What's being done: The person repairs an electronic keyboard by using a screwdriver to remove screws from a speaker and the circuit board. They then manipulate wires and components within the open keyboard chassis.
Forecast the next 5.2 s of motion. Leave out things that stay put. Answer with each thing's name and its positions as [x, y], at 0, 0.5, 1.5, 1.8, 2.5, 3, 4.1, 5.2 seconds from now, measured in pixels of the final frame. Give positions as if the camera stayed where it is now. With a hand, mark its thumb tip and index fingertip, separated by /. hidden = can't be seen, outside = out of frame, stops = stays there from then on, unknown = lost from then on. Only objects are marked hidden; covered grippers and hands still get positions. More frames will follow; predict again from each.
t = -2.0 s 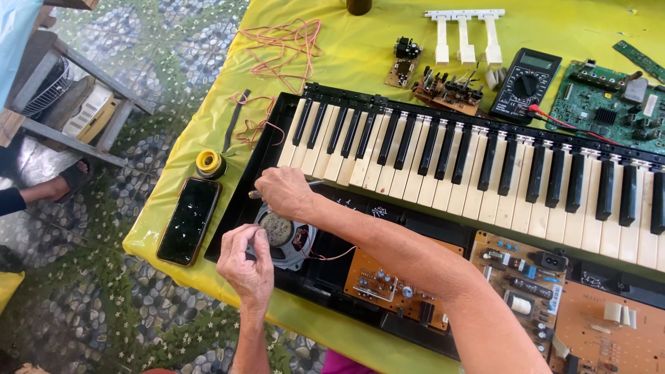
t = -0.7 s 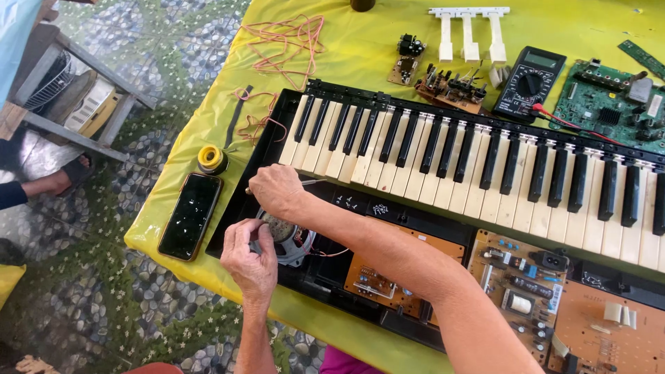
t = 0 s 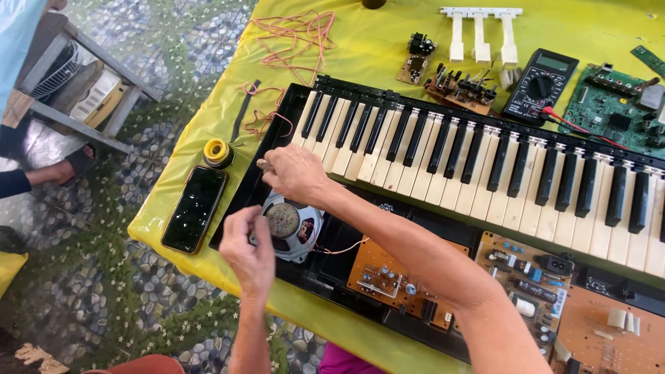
small screwdriver with brass cap: [268, 166] [255, 192] [269, 177] [288, 184] [290, 185] [294, 181] [294, 185] [291, 188]
left hand: [258, 215]/[258, 209] [245, 203]/[252, 199] [260, 215]/[260, 202] stops
right hand: [267, 176]/[272, 176] [249, 201]/[249, 190] [272, 186]/[274, 185] [275, 191]/[274, 188] [268, 196]/[266, 189] [258, 188]/[265, 188] [268, 185]/[266, 189] [264, 206]/[269, 190]

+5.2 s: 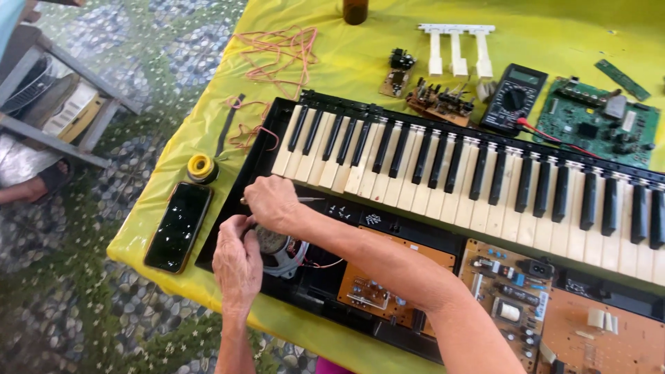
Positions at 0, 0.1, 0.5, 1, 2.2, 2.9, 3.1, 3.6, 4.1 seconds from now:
small screwdriver with brass cap: [279, 201] [276, 201] [279, 199] [254, 197] [257, 174] [250, 192] [264, 200] [232, 201] [251, 176]
left hand: [250, 231]/[245, 216] [248, 233]/[245, 218] [249, 231]/[247, 217] [251, 227]/[247, 215] [243, 228]/[242, 220] [245, 229]/[244, 218] [247, 228]/[245, 217] [240, 217]/[233, 209] [242, 199]/[240, 198]
right hand: [251, 220]/[256, 204] [245, 226]/[256, 203] [249, 224]/[255, 205] [256, 203]/[254, 195] [267, 183]/[259, 172] [260, 204]/[256, 188] [259, 213]/[253, 193] [246, 212]/[232, 205] [250, 192]/[244, 189]

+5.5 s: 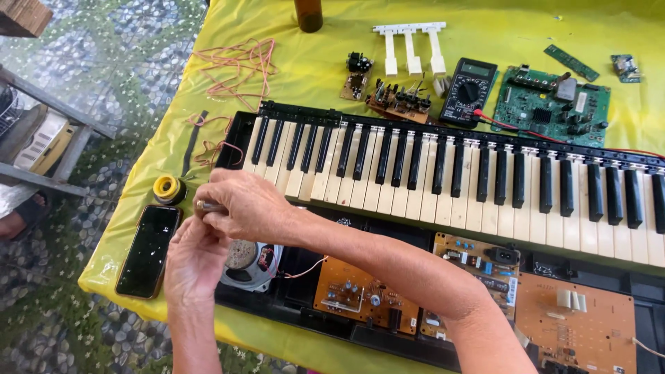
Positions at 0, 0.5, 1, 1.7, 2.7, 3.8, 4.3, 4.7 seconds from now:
small screwdriver with brass cap: [211, 207] [210, 200] [198, 204] [219, 205] [235, 224] [231, 220] [233, 216] [235, 216]
left hand: [199, 221]/[198, 226] [195, 213]/[201, 212] [225, 222]/[224, 223] [226, 221]/[222, 224] [228, 218]/[230, 220] stops
right hand: [207, 220]/[202, 213] [191, 219]/[192, 211] [179, 221]/[176, 207] [202, 216]/[207, 207] [224, 232]/[226, 223] [219, 230]/[217, 222] [222, 225]/[220, 216] [222, 223]/[221, 215]

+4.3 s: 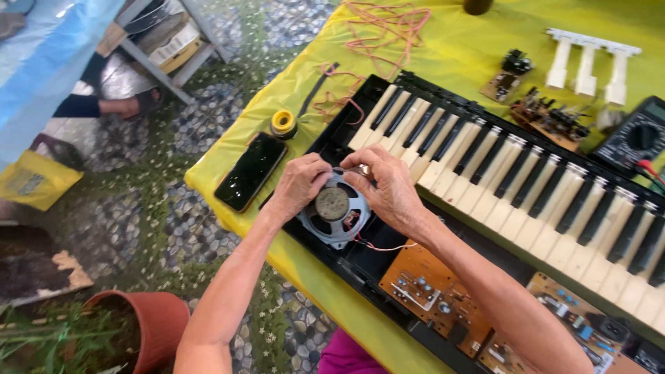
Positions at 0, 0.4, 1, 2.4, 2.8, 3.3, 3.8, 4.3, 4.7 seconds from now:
small screwdriver with brass cap: [355, 170] [358, 170] [350, 171] [367, 167] [374, 160] [378, 158] [449, 188] [523, 245] [444, 265]
left hand: [331, 173]/[331, 172] [329, 173]/[332, 172] [329, 173]/[332, 172] [328, 173]/[326, 171] [327, 174]/[326, 171] [328, 155]/[327, 157] [381, 183]/[383, 177] [419, 223]/[414, 211] [418, 254]/[410, 238]
right hand: [343, 174]/[344, 165] [345, 172]/[345, 164] [339, 175]/[339, 169] [354, 168]/[355, 162] [365, 159]/[362, 155] [369, 157]/[368, 151] [441, 187]/[437, 180] [497, 238]/[498, 237] [420, 261]/[419, 254]

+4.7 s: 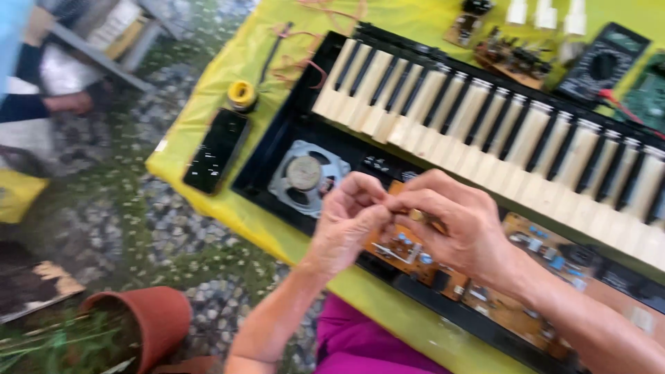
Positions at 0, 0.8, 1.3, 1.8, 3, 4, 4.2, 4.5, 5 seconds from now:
small screwdriver with brass cap: [414, 215] [441, 218] [451, 216] [425, 218] [422, 213] [386, 201] [347, 191] [294, 187] [272, 190]
left hand: [390, 209]/[382, 194] [406, 227]/[402, 214] [295, 198]/[290, 195] [261, 189]/[259, 188] [277, 194]/[272, 188] [274, 188]/[271, 185] [263, 189]/[268, 184] [256, 197]/[269, 192] [257, 197]/[265, 189]
right hand: [390, 215]/[388, 208] [410, 221]/[414, 219] [431, 225]/[425, 204] [402, 229]/[396, 207] [405, 227]/[402, 209] [371, 212]/[369, 193] [336, 199]/[334, 185] [285, 194]/[283, 184] [262, 196]/[261, 187]

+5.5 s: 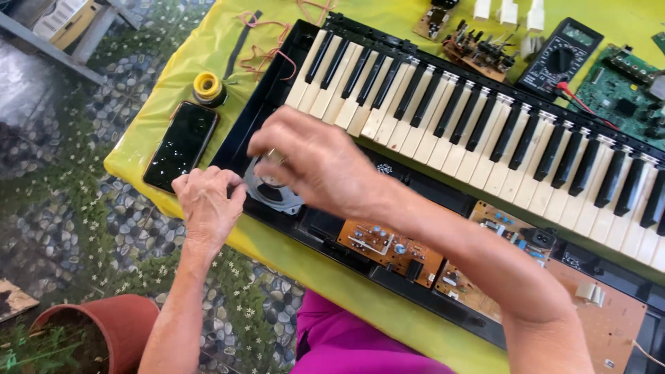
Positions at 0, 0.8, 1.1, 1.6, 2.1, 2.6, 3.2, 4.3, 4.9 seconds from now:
small screwdriver with brass cap: [270, 159] [329, 138] [311, 151] [344, 133] [466, 113] [460, 134] [425, 150] [395, 154] [384, 161]
left hand: [244, 186]/[238, 189] [240, 185]/[237, 187] [238, 185]/[235, 182] [264, 172]/[265, 177] [381, 158]/[384, 164] [373, 151]/[376, 144] [344, 154]/[342, 149] [344, 151]/[340, 151] [340, 149]/[342, 153]
right hand: [253, 171]/[252, 156] [311, 144]/[313, 135] [295, 160]/[299, 149] [325, 139]/[330, 128] [450, 116]/[455, 104] [453, 133]/[452, 125] [409, 153]/[413, 143] [388, 157]/[390, 149] [381, 166]/[381, 156]

